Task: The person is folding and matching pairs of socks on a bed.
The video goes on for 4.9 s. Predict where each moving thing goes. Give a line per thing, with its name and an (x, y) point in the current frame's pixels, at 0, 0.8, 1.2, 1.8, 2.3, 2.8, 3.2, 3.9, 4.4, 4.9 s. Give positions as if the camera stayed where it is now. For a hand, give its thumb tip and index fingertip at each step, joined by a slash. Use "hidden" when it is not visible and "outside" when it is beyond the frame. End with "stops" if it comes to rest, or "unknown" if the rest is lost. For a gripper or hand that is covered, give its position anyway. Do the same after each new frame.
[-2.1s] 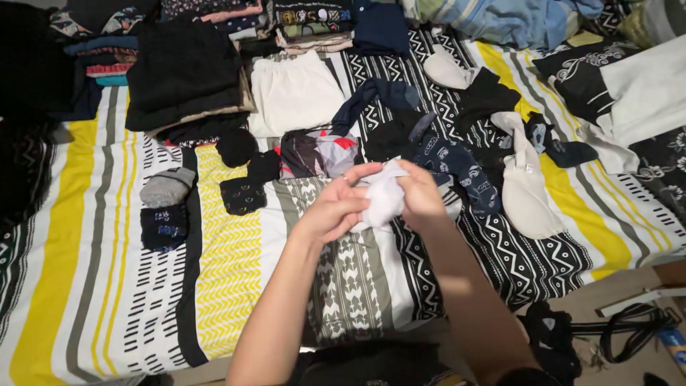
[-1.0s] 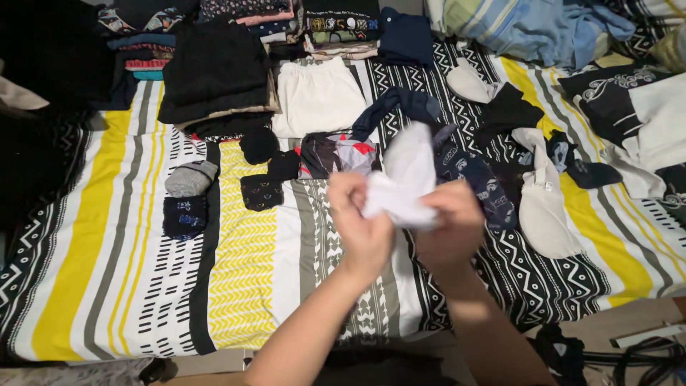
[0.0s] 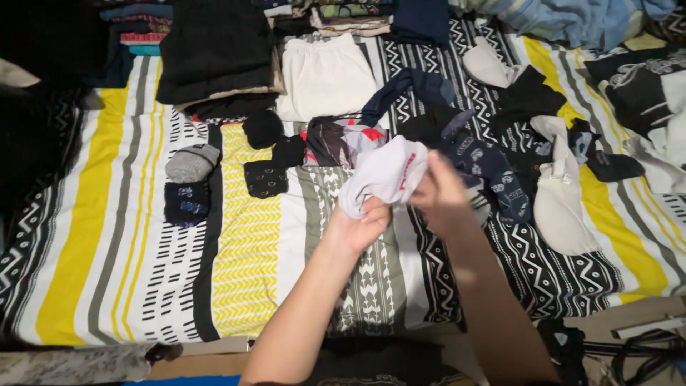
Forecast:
white Puma ankle sock: (384, 175) (357, 212) (346, 214) (353, 212) (353, 212) (353, 212) (353, 212) (353, 212) (355, 211) (337, 220)
white Puma ankle sock: hidden hidden hidden hidden (523, 104) (518, 112) (483, 127) (368, 196) (356, 203) (337, 216)
black crew sock: (527, 96) (527, 96) (527, 96) (527, 96) (546, 119) (527, 122) stops
left hand: (365, 173)/(371, 175) (326, 203)/(324, 197) (417, 229)/(417, 207) (425, 234)/(428, 199) (427, 233)/(427, 200) (428, 231)/(425, 200) (425, 194)/(420, 179) (335, 191)/(321, 183) (329, 195)/(312, 179) (312, 228)/(309, 211)
right hand: (441, 154)/(434, 145) (396, 200)/(402, 198) (555, 165)/(550, 166) (595, 142)/(616, 142) (551, 138)/(552, 135) (522, 100)/(531, 95) (509, 105)/(489, 108) (393, 190)/(389, 189) (374, 213)/(378, 201) (381, 242)/(354, 225)

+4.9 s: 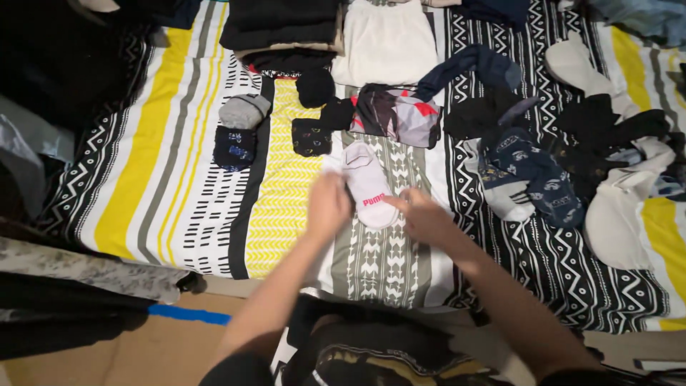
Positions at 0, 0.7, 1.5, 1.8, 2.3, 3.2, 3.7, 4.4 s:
white Puma ankle sock: (370, 189) (370, 183) (377, 178) (374, 183) (370, 186) (368, 196) (382, 209) (375, 157)
left hand: (344, 192)/(344, 176) (368, 193)/(354, 188) (365, 187)/(371, 177) (367, 196)/(371, 185) (359, 165)/(356, 167) (349, 202)/(359, 184) (361, 217)/(364, 206) (370, 162)/(364, 151)
right hand: (409, 218)/(385, 197) (376, 202)/(381, 187) (377, 193)/(377, 155) (384, 191)/(377, 172) (385, 188)/(379, 176) (385, 199)/(372, 183) (392, 214)/(386, 203) (384, 168)/(392, 137)

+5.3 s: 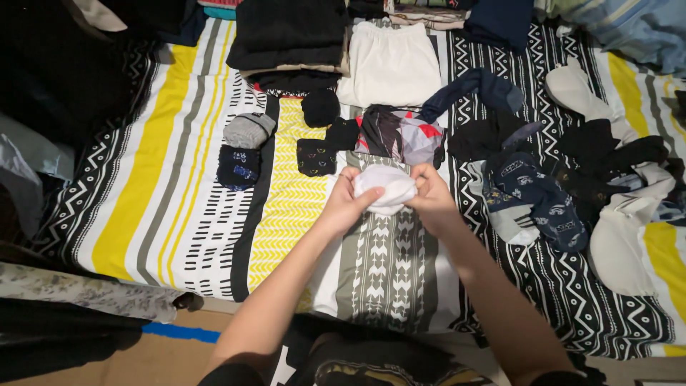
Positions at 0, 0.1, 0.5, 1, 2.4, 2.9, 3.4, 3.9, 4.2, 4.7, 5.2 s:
white Puma ankle sock: (385, 189) (384, 191) (377, 182) (378, 187) (332, 178) (330, 184) (358, 180) stops
heather grey ankle sock: hidden hidden hidden hidden hidden hidden (522, 190) (522, 190) (522, 190) (522, 190) (526, 170)
navy Star Wars sock: (541, 199) (541, 199) (541, 199) (541, 199) (541, 199) (541, 199) (499, 223) (505, 222) (509, 222) (524, 225) (559, 214)
black sock with yellow motifs: (584, 190) (584, 190) (584, 190) (584, 190) (584, 190) (584, 190) (584, 190) (607, 185) (674, 142) (663, 134) (674, 140)
grey and white sock with black stripes: (513, 223) (513, 223) (513, 223) (513, 223) (513, 223) (513, 223) (513, 223) (513, 223) (513, 223) (514, 183) (471, 169)
blue sock with yellow print: hidden hidden hidden hidden hidden hidden (505, 184) (505, 184) (532, 159) (648, 124) (648, 124)
left hand: (380, 190)/(366, 178) (383, 198)/(364, 185) (377, 185)/(356, 178) (369, 194)/(363, 190) (323, 179)/(318, 173) (322, 196)/(319, 176) (488, 225)/(501, 190) (468, 219)/(472, 207) (479, 219)/(491, 183) (484, 219)/(491, 207) (450, 175)/(448, 164)
right hand: (398, 194)/(410, 179) (399, 196)/(411, 180) (399, 191)/(405, 185) (379, 217)/(378, 215) (330, 181)/(345, 178) (461, 173)/(467, 156) (488, 233)/(478, 216) (596, 191)/(608, 181) (658, 154)/(652, 151) (603, 152)/(622, 137) (545, 170)/(540, 169)

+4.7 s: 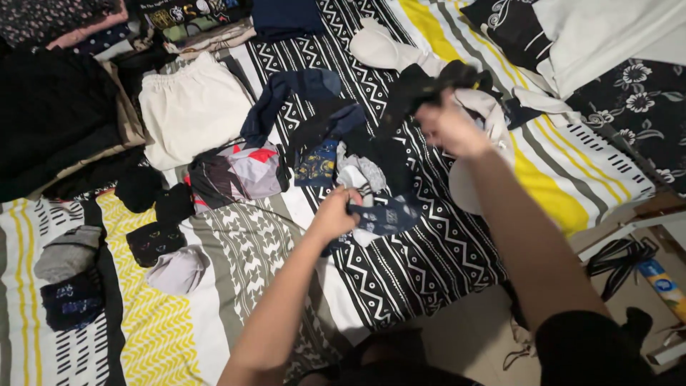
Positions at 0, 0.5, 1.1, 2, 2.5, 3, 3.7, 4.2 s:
heather grey ankle sock: (370, 174) (369, 155) (362, 166) (341, 190) (337, 198) (328, 212) (332, 193) (319, 219)
navy Star Wars sock: (381, 218) (387, 202) stops
grey and white sock with black stripes: (353, 182) (310, 188) hidden hidden (317, 179) stops
left hand: (357, 220)/(358, 204) (305, 194)/(301, 182) (344, 169)/(347, 152) (326, 202)/(330, 148) (315, 192)/(325, 172) (312, 197)/(315, 187) (329, 216)/(334, 213) (307, 216)/(297, 188)
right hand: (420, 110)/(430, 88) (384, 148)/(382, 147) (374, 147)/(365, 148) (353, 191)/(344, 173) (344, 188)/(329, 180) (338, 203)/(324, 196) (351, 182)/(351, 188) (308, 211)/(306, 206)

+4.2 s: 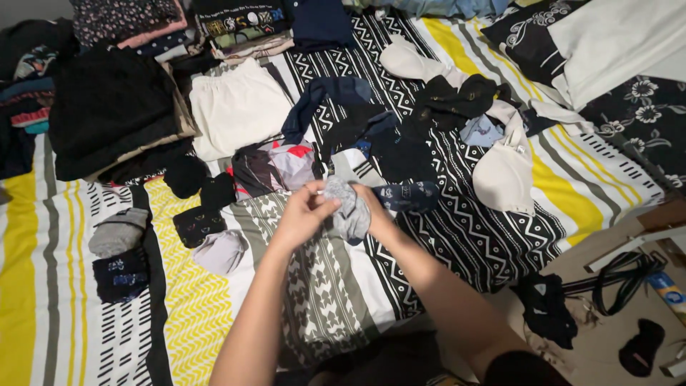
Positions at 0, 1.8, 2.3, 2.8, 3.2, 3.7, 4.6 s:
heather grey ankle sock: (347, 208) (329, 211) (324, 206) (308, 200) (295, 212) (299, 205) (312, 231)
left hand: (336, 204)/(328, 178) (289, 176)/(302, 176) (316, 192)/(306, 205) (251, 180)/(255, 193) (242, 182)/(249, 190) (264, 190)/(260, 206) (282, 221)/(291, 216)
right hand: (336, 202)/(333, 198) (341, 213)/(353, 203) (348, 192)/(358, 187) (367, 176)/(338, 180) (336, 212)/(332, 203) (345, 186)/(340, 185) (339, 259)/(336, 253)

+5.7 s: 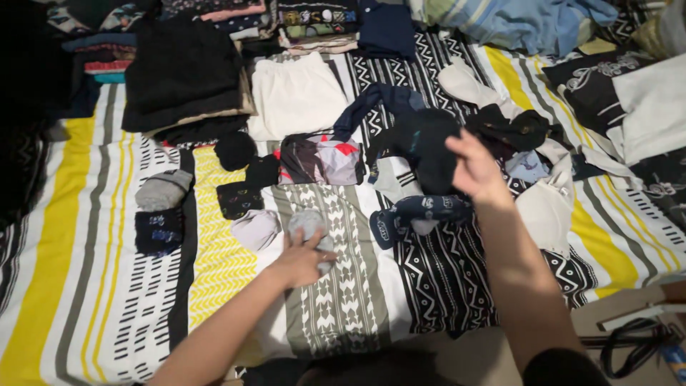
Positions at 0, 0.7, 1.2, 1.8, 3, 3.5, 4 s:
heather grey ankle sock: (310, 232) (286, 228) stops
black sock with teal logo: (429, 148) (329, 181) (343, 223) (337, 237) stops
plain black sock: hidden (440, 173) (440, 173) (440, 173) (423, 171) (396, 172) (391, 182)
navy Star Wars sock: (422, 211) (422, 211) (422, 211) (394, 205) (529, 167) stops
left hand: (322, 276)/(338, 256) (321, 164)/(333, 161) (334, 187)/(336, 187) (341, 198)/(335, 177) (404, 185)/(400, 157) (380, 153)/(381, 138) (354, 151)/(361, 149)
right hand: (452, 138)/(436, 126) (360, 207)/(363, 181) (354, 249)/(348, 239) (416, 207)/(411, 188) (433, 166)/(432, 169) (414, 159)/(402, 156) (400, 151)/(389, 155)

